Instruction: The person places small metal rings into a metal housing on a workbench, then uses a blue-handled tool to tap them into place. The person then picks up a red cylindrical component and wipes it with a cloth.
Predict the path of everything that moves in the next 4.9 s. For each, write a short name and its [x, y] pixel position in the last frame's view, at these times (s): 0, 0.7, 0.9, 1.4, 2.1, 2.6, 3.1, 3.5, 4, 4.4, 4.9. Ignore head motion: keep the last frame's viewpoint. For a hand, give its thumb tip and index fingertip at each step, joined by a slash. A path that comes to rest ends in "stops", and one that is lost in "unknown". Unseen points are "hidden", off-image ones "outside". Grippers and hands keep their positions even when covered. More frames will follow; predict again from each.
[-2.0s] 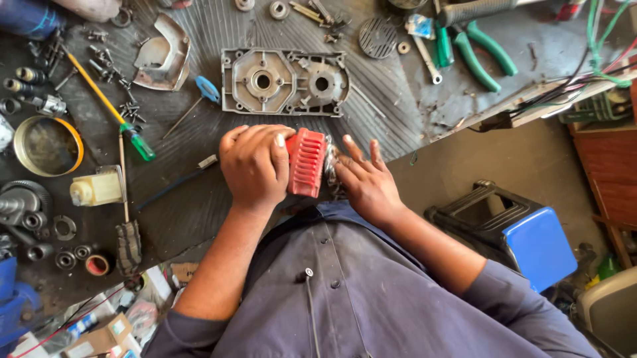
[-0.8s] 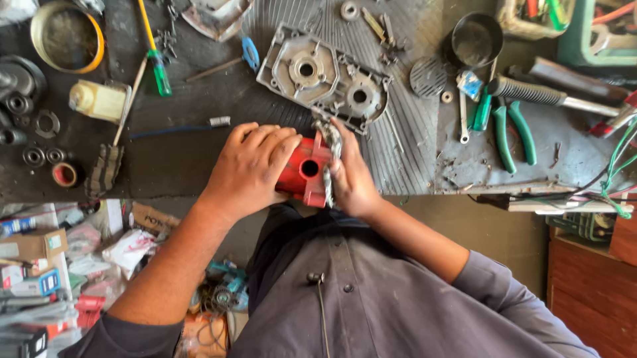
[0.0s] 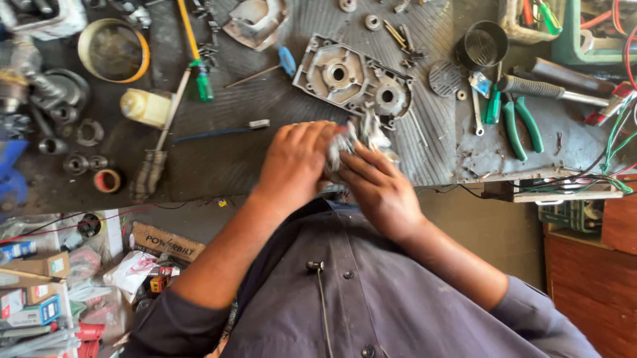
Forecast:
red cylindrical motor housing: [336, 153] [321, 153] [321, 153] [353, 158] [352, 158] [341, 153] [328, 158] stops
patterned grey cloth rag: [358, 141] [412, 179] [299, 188] [323, 150] [245, 151] stops
blue toothbrush: [221, 132] [221, 132] [221, 132] [221, 132] [221, 132] [228, 94] [304, 164] [301, 172] [296, 170] [303, 175] [304, 181]
left hand: [325, 174]/[333, 125] [300, 190]/[297, 158] [303, 204]/[301, 175] [324, 177]/[332, 145] [198, 153]/[197, 132] [209, 137]/[213, 123] [293, 179]/[289, 176] [288, 180]/[278, 185] [286, 176]/[274, 180] [290, 181]/[275, 183] [289, 184]/[274, 187]
right hand: [351, 184]/[336, 166] [430, 192]/[443, 188] [302, 248]/[305, 204] [343, 181]/[360, 121] [361, 191]/[400, 146] [351, 177]/[385, 140] [329, 196]/[373, 151] [325, 201]/[372, 154] stops

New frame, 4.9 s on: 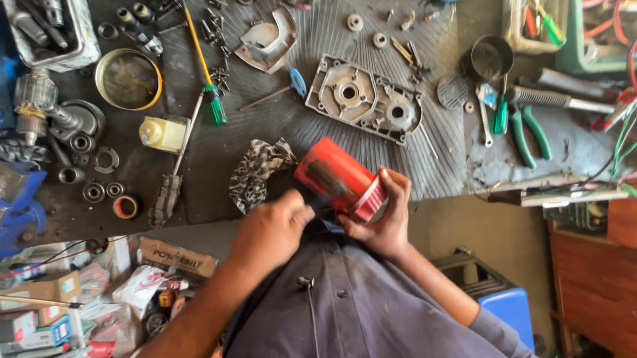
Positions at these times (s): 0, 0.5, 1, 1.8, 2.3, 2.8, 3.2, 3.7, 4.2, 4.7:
red cylindrical motor housing: [340, 180] [344, 177] [344, 177] [363, 197] [353, 203] [357, 176] [423, 208] [406, 210] [378, 206] [348, 176]
patterned grey cloth rag: [259, 171] [259, 171] [265, 169] [336, 147] [336, 147] [297, 161] [327, 161] [221, 177] [305, 182] [333, 193]
blue toothbrush: [318, 199] [320, 207] [208, 164] stops
left hand: [306, 204]/[291, 207] [301, 208]/[289, 210] [263, 187]/[256, 175] [349, 180]/[358, 158] [349, 166]/[341, 169] [271, 174]/[279, 169] [330, 190]/[326, 187] [202, 222]/[221, 175] [310, 262]/[309, 250] [346, 217]/[341, 204]
right hand: [341, 217]/[385, 173] [345, 211]/[388, 167] [345, 211]/[388, 169] [342, 216]/[385, 173] [339, 222]/[378, 178] [369, 205]/[397, 154] [429, 247]/[446, 172] [396, 244]/[418, 180] [357, 230]/[368, 181] [348, 190]/[356, 154]

